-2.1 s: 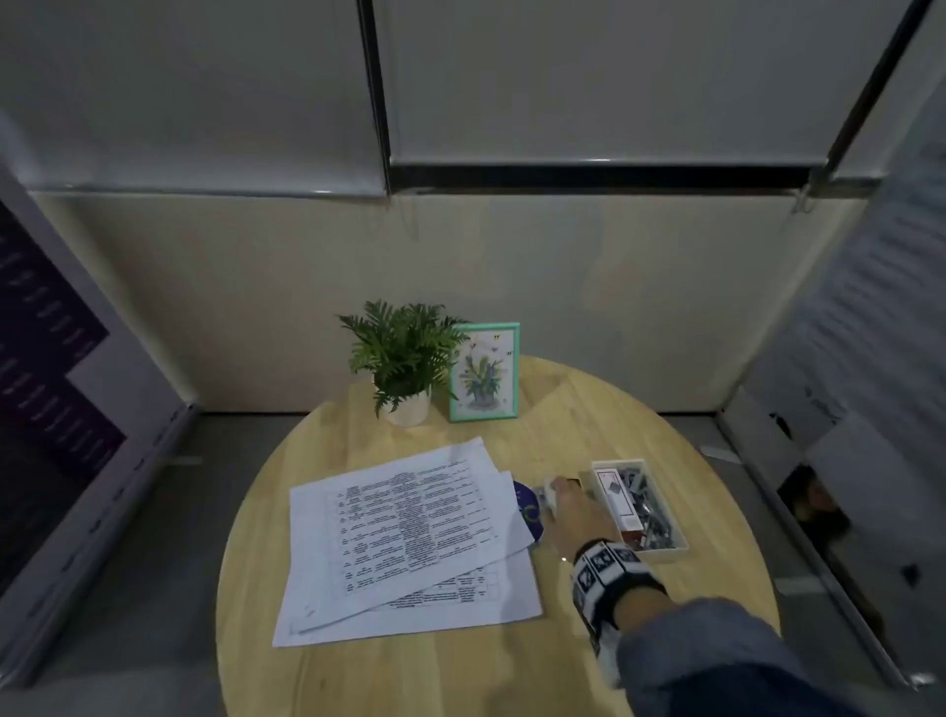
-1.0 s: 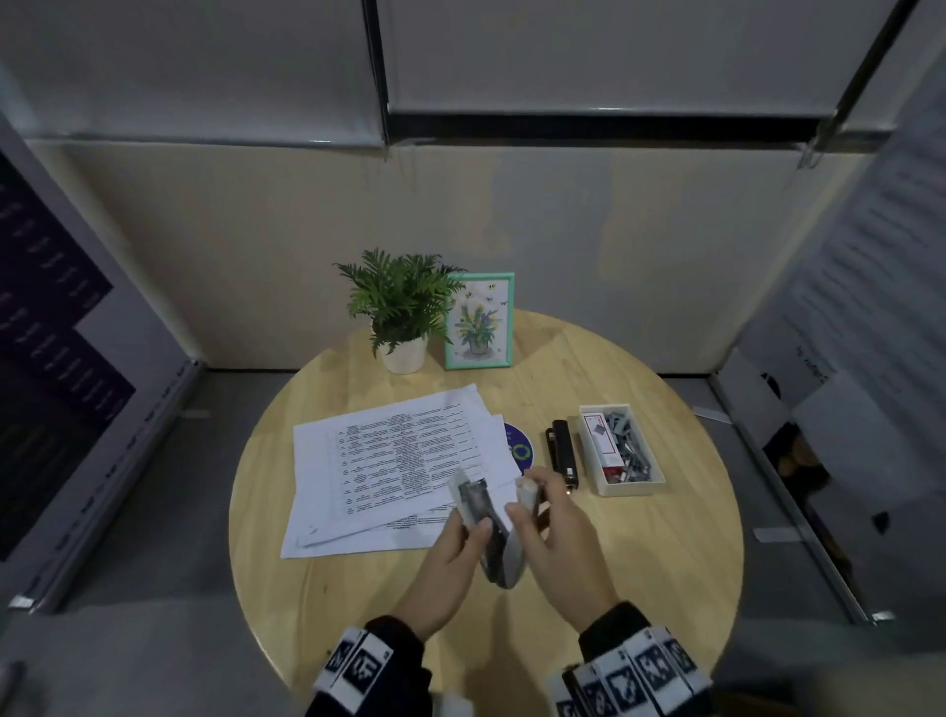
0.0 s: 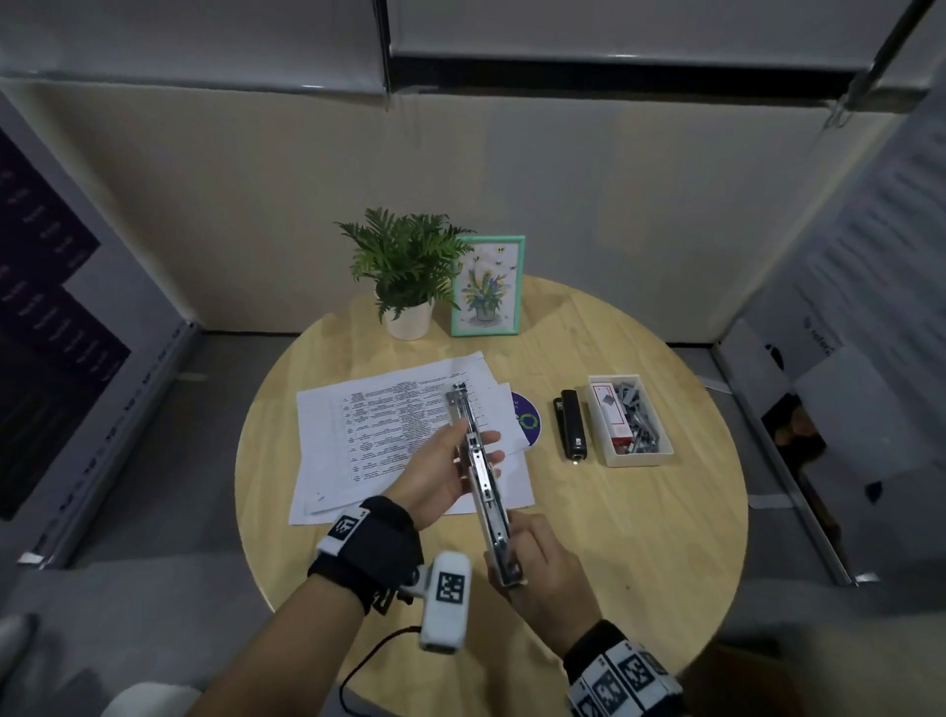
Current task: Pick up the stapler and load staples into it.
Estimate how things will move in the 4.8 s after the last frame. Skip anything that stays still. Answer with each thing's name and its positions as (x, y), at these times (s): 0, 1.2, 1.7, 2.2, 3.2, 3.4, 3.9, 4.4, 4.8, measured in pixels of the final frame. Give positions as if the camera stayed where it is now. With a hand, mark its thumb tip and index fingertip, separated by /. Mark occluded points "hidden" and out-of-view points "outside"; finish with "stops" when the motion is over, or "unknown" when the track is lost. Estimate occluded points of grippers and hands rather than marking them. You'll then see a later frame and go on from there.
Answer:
light grey stapler: (483, 485) (507, 422) (520, 425) (517, 438) (518, 441) (518, 444) (520, 444) (521, 440) (493, 438)
strip of staples: hidden hidden (572, 369) (533, 372) (530, 365) (530, 369) (525, 373) hidden hidden
left hand: (470, 422)/(485, 429) (515, 394)/(513, 380) (532, 399)/(532, 384) (529, 411)/(528, 393) (532, 411)/(534, 402) (530, 394)/(535, 408) (531, 398)/(535, 408) (520, 400)/(536, 420) (474, 402)/(495, 410)
right hand: (491, 559)/(511, 554) (644, 415)/(641, 412) (570, 349)/(584, 349) (526, 370)/(535, 354) (525, 372)/(534, 360) (522, 380)/(530, 368) (530, 373)/(527, 362) (543, 363)/(538, 359) (517, 488)/(512, 416)

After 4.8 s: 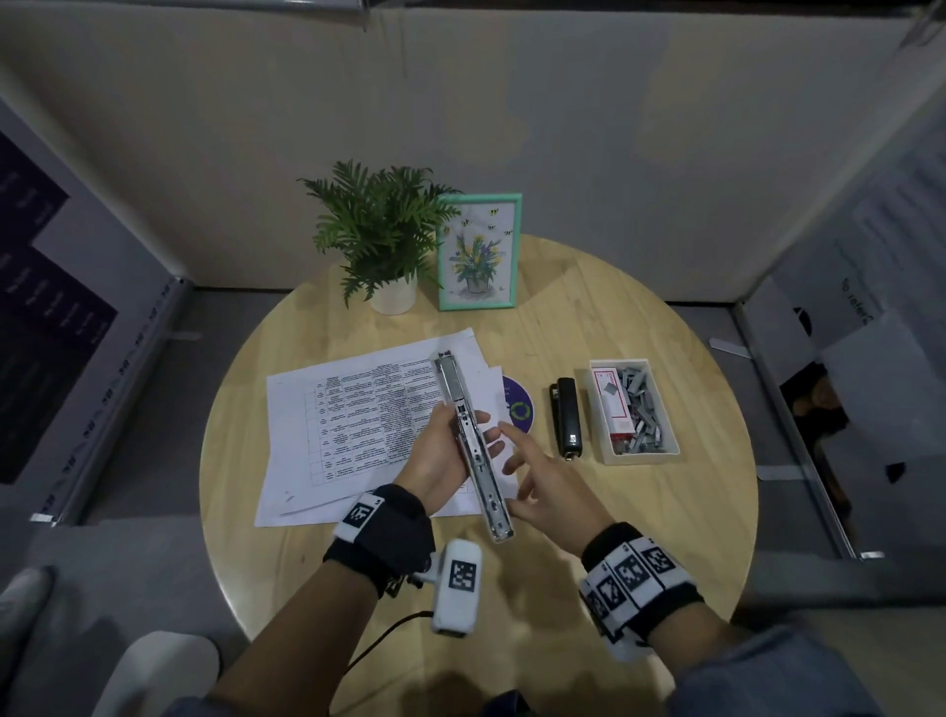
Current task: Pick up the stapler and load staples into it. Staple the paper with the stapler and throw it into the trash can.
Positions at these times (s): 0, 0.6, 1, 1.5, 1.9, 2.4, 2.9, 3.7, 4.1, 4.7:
light grey stapler: (473, 444) (477, 414) (499, 413) (514, 411) (528, 417) (521, 393) (514, 400) (530, 385) (550, 403) (556, 411)
printed paper sheet: (377, 420) (377, 420) (377, 420) (377, 420) (377, 420) (377, 420) (371, 404) (415, 463) (439, 488) (453, 497)
left hand: (452, 402)/(477, 411) (469, 404)/(486, 408) (487, 416)/(506, 400) (502, 415)/(516, 402) (483, 410)/(494, 415) (412, 416)/(419, 399) (407, 450)/(415, 410) (472, 373)/(463, 384) (504, 366)/(493, 383) (496, 352)/(490, 372)
right hand: (497, 502)/(495, 422) (482, 461)/(503, 404) (497, 417)/(485, 398) (548, 338)/(488, 380) (555, 350)/(520, 381) (491, 396)/(513, 392) (512, 419)/(523, 404) (500, 388)/(513, 376) (519, 386)/(542, 374) (549, 340)/(549, 368)

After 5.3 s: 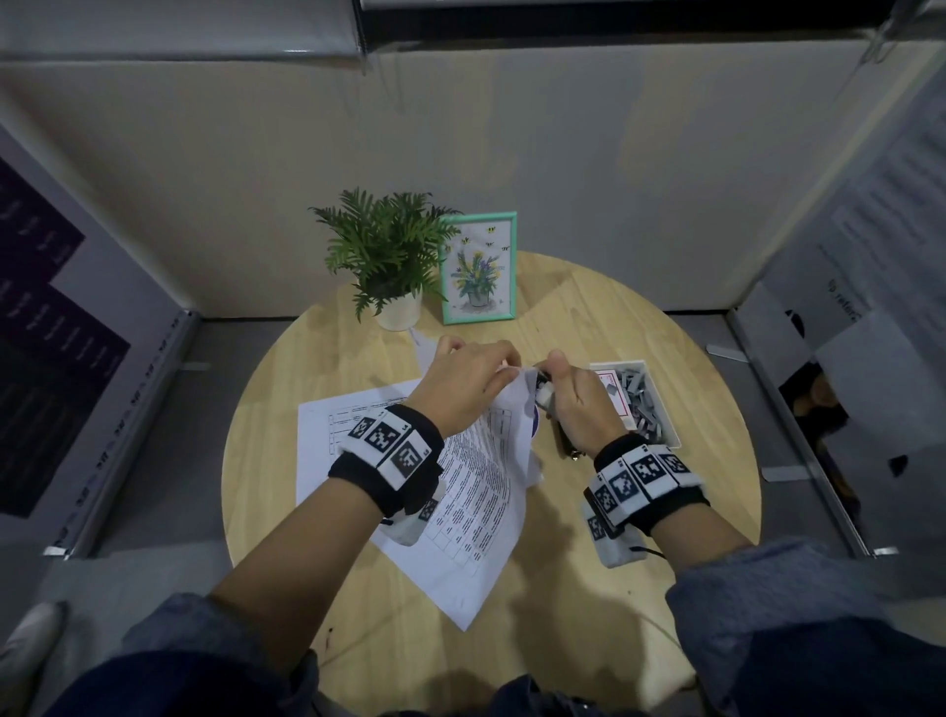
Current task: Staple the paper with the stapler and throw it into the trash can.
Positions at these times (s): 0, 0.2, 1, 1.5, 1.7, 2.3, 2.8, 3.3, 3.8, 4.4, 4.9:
light grey stapler: (547, 396) (540, 399) (557, 399) (566, 399) (537, 425) (530, 409) (534, 421) (537, 431) (540, 438) stops
printed paper sheet: (467, 488) (467, 491) (456, 497) (455, 485) (455, 484) (473, 482) (452, 341) (454, 346) (467, 332) (522, 305) (527, 282)
left hand: (516, 360)/(511, 363) (526, 373)/(519, 369) (518, 382)/(518, 393) (483, 366)/(495, 367) (483, 362)/(494, 360) (522, 386)/(508, 375) (389, 322)/(393, 302) (392, 325)/(396, 304) (400, 235)/(419, 246) (457, 18)/(468, 117) outside/(437, 126)
right hand: (551, 347)/(535, 397) (548, 355)/(534, 392) (530, 374)/(532, 410) (534, 392)/(549, 406) (510, 442)/(523, 429) (493, 414)/(502, 402) (526, 397)/(540, 395) (519, 396)/(528, 378) (594, 213)/(581, 209) (621, 105)/(608, 139) (630, 82)/(616, 113)

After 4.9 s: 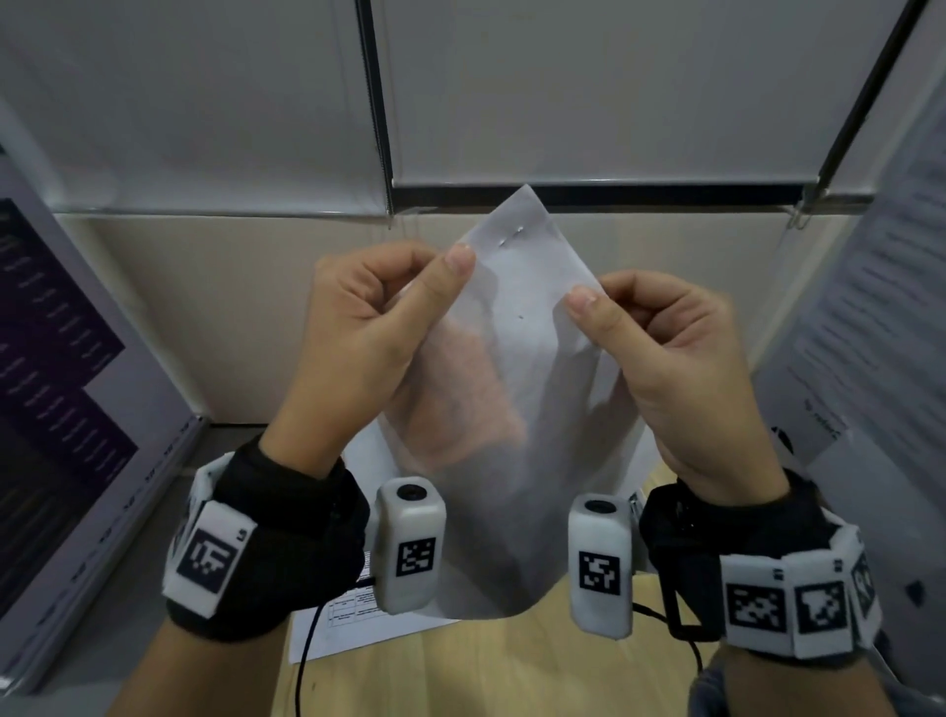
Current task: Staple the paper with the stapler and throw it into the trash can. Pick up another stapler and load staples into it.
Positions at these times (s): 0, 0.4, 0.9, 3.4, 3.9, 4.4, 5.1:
black stapler: (564, 538) (564, 538) (564, 538) (564, 538) (564, 538) (561, 508) (521, 507)
printed paper sheet: (510, 407) (489, 435) (246, 504) hidden hidden hidden hidden
left hand: (466, 251)/(460, 315) (463, 347)/(449, 338) (85, 524)/(70, 480) (218, 689)/(221, 708) (437, 588)/(443, 566) (437, 590)/(446, 557) (505, 493)/(509, 484)
right hand: (569, 295)/(562, 311) (528, 366)/(528, 367) (304, 423)/(276, 423) (283, 587)/(283, 570) (583, 532)/(576, 527) (560, 527)/(576, 512) (521, 501)/(524, 486)

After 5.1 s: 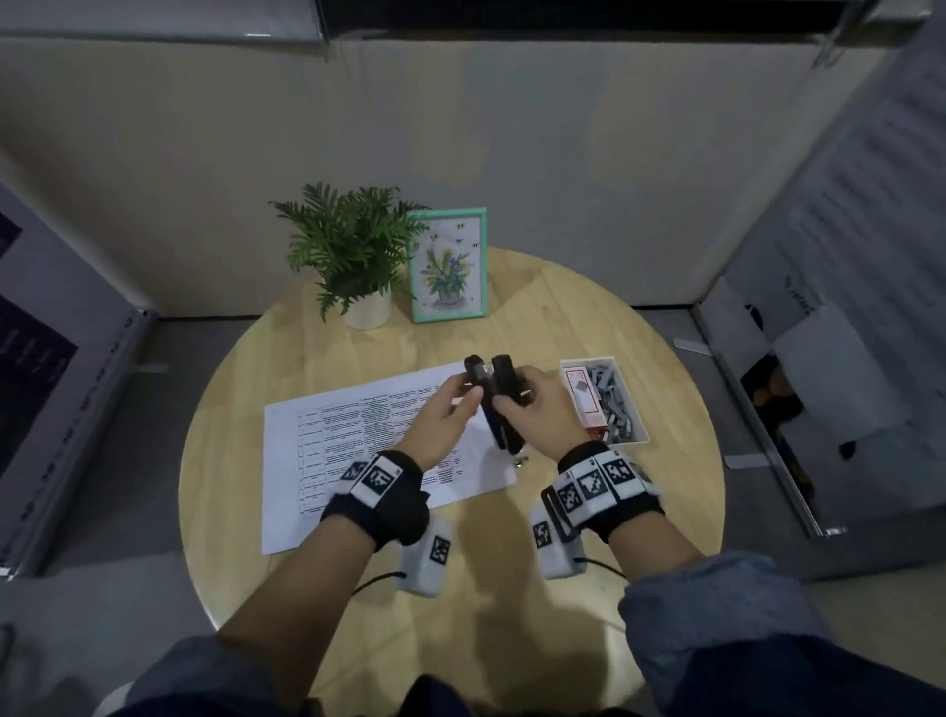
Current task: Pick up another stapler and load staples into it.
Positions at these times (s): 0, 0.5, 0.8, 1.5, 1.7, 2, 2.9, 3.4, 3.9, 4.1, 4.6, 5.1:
black stapler: (497, 401) (478, 413) (441, 415) (439, 408) (453, 405) (455, 417) (478, 440) (465, 459) stops
strip of staples: hidden hidden hidden hidden hidden hidden (599, 375) (478, 374) (480, 378) (481, 378) (478, 383) hidden
left hand: (479, 388)/(483, 377) (466, 389)/(478, 375) (398, 374)/(422, 372) (381, 340)/(435, 361) (450, 370)/(447, 368) (456, 377)/(455, 372) (485, 392)/(495, 390) (477, 411)/(478, 403) stops
right hand: (496, 395)/(499, 379) (475, 422)/(490, 400) (464, 427)/(486, 412) (460, 458)/(475, 449) (467, 452)/(481, 450) (611, 412)/(614, 405) (606, 383)/(602, 381) (480, 384)/(478, 356) (489, 374)/(480, 364) (491, 374)/(481, 367) (482, 382)/(483, 378) (494, 366)/(492, 372)

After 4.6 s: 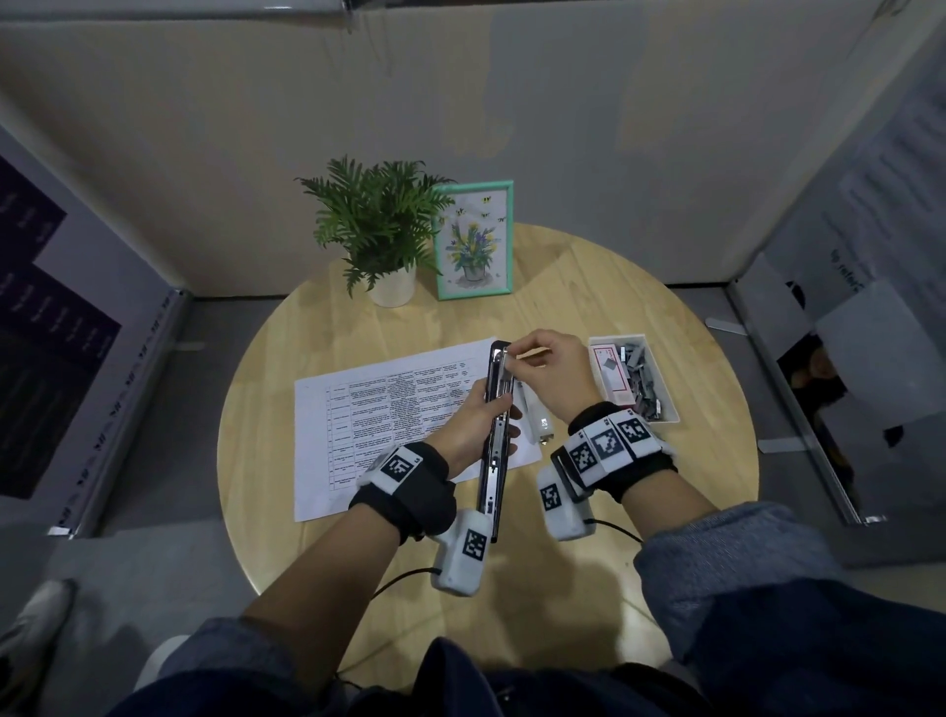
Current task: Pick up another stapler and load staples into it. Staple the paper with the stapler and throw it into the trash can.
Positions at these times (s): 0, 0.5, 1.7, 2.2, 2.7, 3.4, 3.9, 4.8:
black stapler: (495, 439) (495, 436) (522, 400) (545, 415) (512, 419) (524, 415) (532, 424) (512, 369)
printed paper sheet: (404, 421) (404, 421) (404, 421) (404, 421) (392, 412) (373, 420) (375, 416) (412, 429)
left hand: (510, 391)/(509, 382) (507, 390)/(509, 383) (514, 412)/(532, 407) (450, 422)/(462, 408) (422, 444)/(433, 420) (423, 471)/(435, 439) (440, 444)/(450, 419) (476, 375)/(469, 367)
right hand: (508, 357)/(509, 354) (520, 341)/(519, 348) (553, 334)/(501, 378) (568, 350)/(537, 397) (507, 435)/(523, 417) (503, 434)/(539, 413) (508, 439)/(526, 427) (493, 387)/(500, 364)

